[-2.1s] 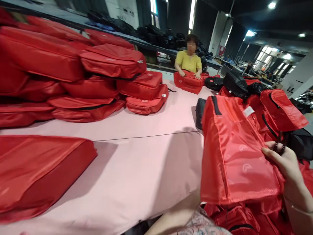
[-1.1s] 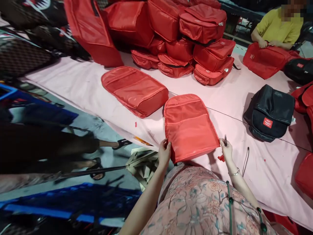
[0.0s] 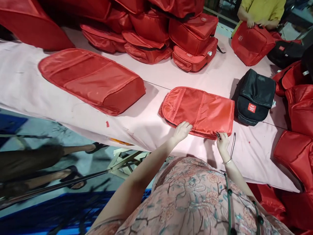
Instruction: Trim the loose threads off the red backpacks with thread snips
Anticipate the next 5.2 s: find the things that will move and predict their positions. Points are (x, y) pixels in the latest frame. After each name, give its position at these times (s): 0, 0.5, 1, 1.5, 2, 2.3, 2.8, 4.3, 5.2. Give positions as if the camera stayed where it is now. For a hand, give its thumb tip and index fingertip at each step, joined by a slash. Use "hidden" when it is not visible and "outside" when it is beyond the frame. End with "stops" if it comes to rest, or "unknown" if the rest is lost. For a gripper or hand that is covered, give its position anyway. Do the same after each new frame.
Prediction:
red backpack: (198, 113) (185, 118) (185, 118) (185, 118) (184, 117) (185, 117) (185, 117) (182, 120) (172, 116)
thread snips: (219, 136) (211, 135) (206, 140) (206, 140) (208, 139) (208, 139) (204, 138) (223, 109) (213, 137)
left hand: (190, 130)/(191, 130) (198, 139)/(196, 138) (196, 137)/(197, 138) (196, 137)/(197, 138) (197, 142)/(197, 142) (199, 139)/(199, 138) (200, 139)/(198, 140) (162, 145)/(163, 148) (199, 129)/(202, 126)
right hand: (220, 136)/(217, 134) (210, 136)/(210, 134) (205, 141)/(206, 140) (205, 140)/(205, 140) (207, 140)/(208, 143) (206, 140)/(207, 142) (203, 139)/(204, 140) (221, 109)/(223, 112) (212, 138)/(210, 136)

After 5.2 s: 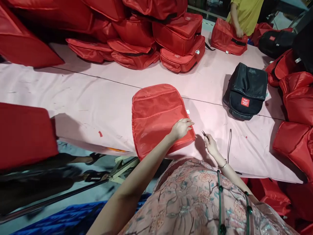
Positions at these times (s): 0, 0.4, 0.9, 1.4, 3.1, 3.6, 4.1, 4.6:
red backpack: (160, 119) (161, 118) (162, 119) (162, 119) (156, 122) (156, 122) (152, 124) (150, 123)
thread snips: (205, 136) (201, 138) (200, 138) (199, 137) (191, 121) (189, 122) (187, 123) (183, 119)
left hand: (189, 128)/(193, 125) (192, 131)/(193, 132) (196, 132)/(197, 133) (198, 131)/(197, 132) (146, 152)/(147, 146) (171, 110)/(167, 114) (172, 116)/(163, 122) (169, 115)/(164, 121)
right hand: (205, 137)/(203, 135) (202, 140)/(199, 136) (201, 140)/(198, 136) (200, 139)/(197, 136) (184, 126)/(183, 121) (181, 126)/(184, 124) (179, 128)/(181, 125) (181, 124)/(182, 119)

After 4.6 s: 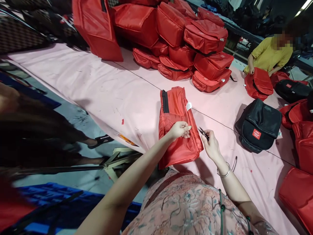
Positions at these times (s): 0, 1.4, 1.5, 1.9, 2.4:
thread snips: (203, 133) (196, 133) (196, 132) (201, 130) (197, 131)
left hand: (195, 126)/(188, 130) (195, 125)/(189, 129) (195, 125)/(189, 129) (192, 127)/(191, 129) (188, 130)/(191, 128)

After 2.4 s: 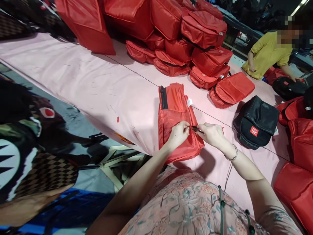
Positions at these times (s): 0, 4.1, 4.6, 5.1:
red backpack: (178, 122) (243, 168) (214, 151) (206, 149)
thread snips: (197, 129) (243, 199) (245, 192) (232, 190)
right hand: (197, 132)/(199, 129) (244, 196)/(246, 196) (244, 188)/(246, 187) (233, 189)/(233, 187)

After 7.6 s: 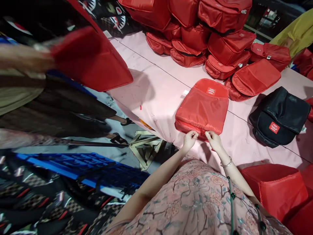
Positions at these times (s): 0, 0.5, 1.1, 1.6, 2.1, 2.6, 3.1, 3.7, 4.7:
red backpack: (203, 108) (203, 107) (204, 107) (204, 107) (204, 108) (204, 108) (204, 108) (205, 107) (229, 122)
thread snips: (207, 136) (209, 143) (209, 143) (205, 142) (198, 139) (197, 139) hidden hidden (228, 144)
left hand: (197, 135)/(197, 137) (197, 135)/(197, 136) (197, 135)/(197, 136) (189, 131)/(188, 132) (188, 130)/(187, 132) (188, 131)/(187, 132) (187, 126)/(187, 126) (183, 122)/(184, 126) (202, 122)/(206, 122)
right hand: (205, 133)/(204, 135) (204, 133)/(203, 140) (203, 133)/(202, 140) (201, 131)/(198, 137) (194, 130)/(193, 137) (193, 130)/(191, 136) (193, 130)/(195, 133) (194, 130)/(194, 134) (226, 143)/(226, 142)

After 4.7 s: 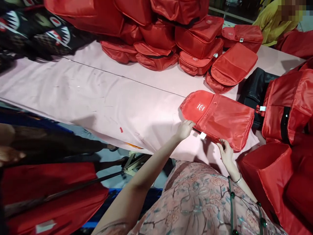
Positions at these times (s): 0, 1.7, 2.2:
red backpack: (218, 119) (203, 114) (204, 114)
thread snips: (222, 142) (205, 143) (205, 143)
left hand: (191, 127)/(195, 125) (196, 144)/(196, 144) (194, 141)/(195, 142)
right hand: (219, 143)/(220, 140) (198, 144)/(200, 146) (199, 143)/(200, 146)

